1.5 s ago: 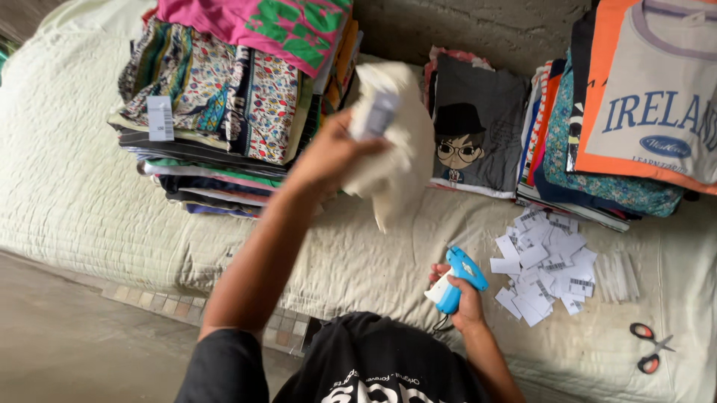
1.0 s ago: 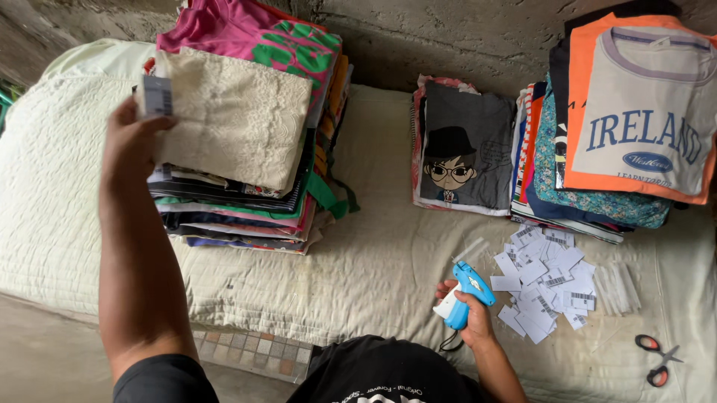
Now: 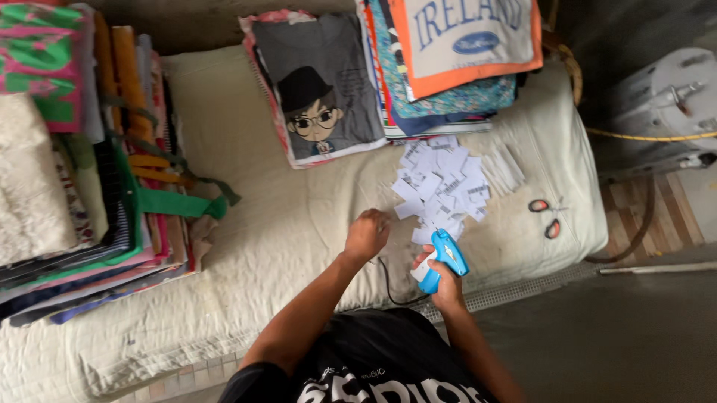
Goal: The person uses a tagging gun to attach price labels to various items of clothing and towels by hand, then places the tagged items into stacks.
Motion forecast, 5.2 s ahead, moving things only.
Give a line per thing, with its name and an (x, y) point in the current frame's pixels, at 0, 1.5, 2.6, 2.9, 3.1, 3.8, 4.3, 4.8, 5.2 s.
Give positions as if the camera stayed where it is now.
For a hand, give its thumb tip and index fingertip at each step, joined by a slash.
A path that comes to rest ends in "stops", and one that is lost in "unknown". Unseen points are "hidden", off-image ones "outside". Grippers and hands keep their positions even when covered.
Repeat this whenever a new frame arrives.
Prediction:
gray cartoon-print T-shirt: (319, 87) (319, 87) (259, 20) (172, 128) (182, 160) (324, 240) (339, 231) stops
blue tagging gun: (443, 259) (436, 242) (441, 235) (435, 241) (430, 248) (456, 231) (330, 248) (307, 254) (307, 253)
left hand: (393, 229)/(393, 221) (426, 224)/(432, 219) outside (113, 26)/(107, 38) (177, 143)/(180, 141) (400, 268)/(396, 254) (283, 249)/(272, 244) stops
right hand: (426, 262)/(424, 247) (414, 248)/(417, 238) (430, 241)/(420, 230) (425, 250)/(416, 239) (420, 258)/(410, 248) (451, 238)/(440, 220) (322, 259)/(309, 253) (297, 264)/(287, 264) (296, 264)/(286, 261)

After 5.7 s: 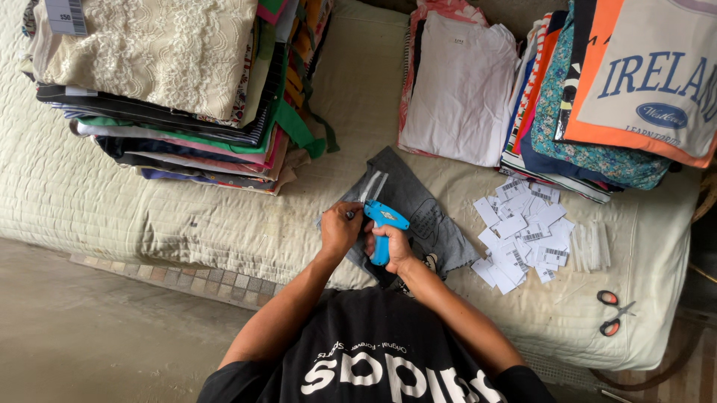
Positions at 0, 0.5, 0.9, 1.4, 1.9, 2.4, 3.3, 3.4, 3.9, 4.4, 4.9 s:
gray cartoon-print T-shirt: (408, 222) (410, 222) (407, 221) (399, 230) (400, 231) (422, 234) outside outside outside stops
blue tagging gun: (383, 227) (384, 228) (385, 229) (479, 266) (457, 287) (502, 279) outside outside (432, 206) (520, 283) (518, 270)
white barcode price tag: hidden hidden hidden (365, 187) (364, 198) (376, 162) outside outside outside hidden hidden
left hand: (363, 213)/(365, 207) (361, 209)/(365, 201) (358, 203)/(359, 198) (361, 206)/(336, 197) (367, 223)/(353, 207) (382, 192)/(384, 183) outside outside (220, 103)/(219, 90) (362, 268)/(365, 249) (392, 282)/(396, 262)
right hand: (370, 229)/(361, 226) (372, 232)/(359, 228) (373, 235)/(361, 231) (473, 265)/(458, 264) (447, 284)/(444, 278) (492, 277)/(496, 259) outside outside (423, 211)/(418, 188) (502, 289)/(521, 289) (509, 280)/(522, 272)

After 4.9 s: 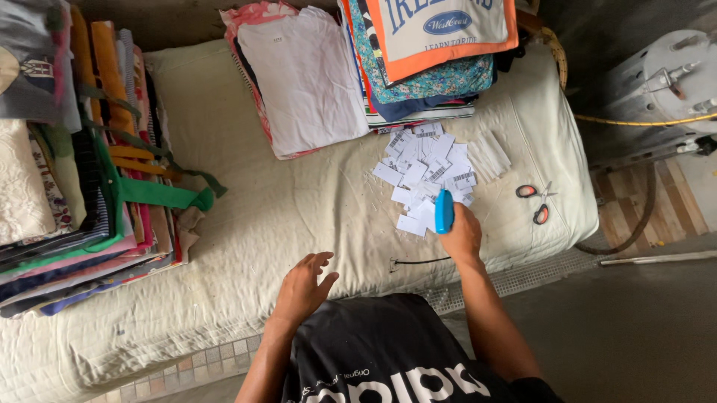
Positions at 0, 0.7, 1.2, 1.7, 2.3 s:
blue tagging gun: (444, 212) (469, 209) (421, 224) (403, 237) (403, 233)
white barcode price tag: (411, 225) (411, 225) (380, 215) (370, 209) hidden
left hand: (336, 284)/(332, 264) (381, 242)/(388, 230) (378, 216)/(382, 209) (365, 208)/(362, 195) (345, 177)/(348, 167)
right hand: (441, 225)/(449, 212) (445, 217)/(452, 205) (406, 224)/(395, 219) (388, 249)/(372, 247) (390, 240)/(379, 239)

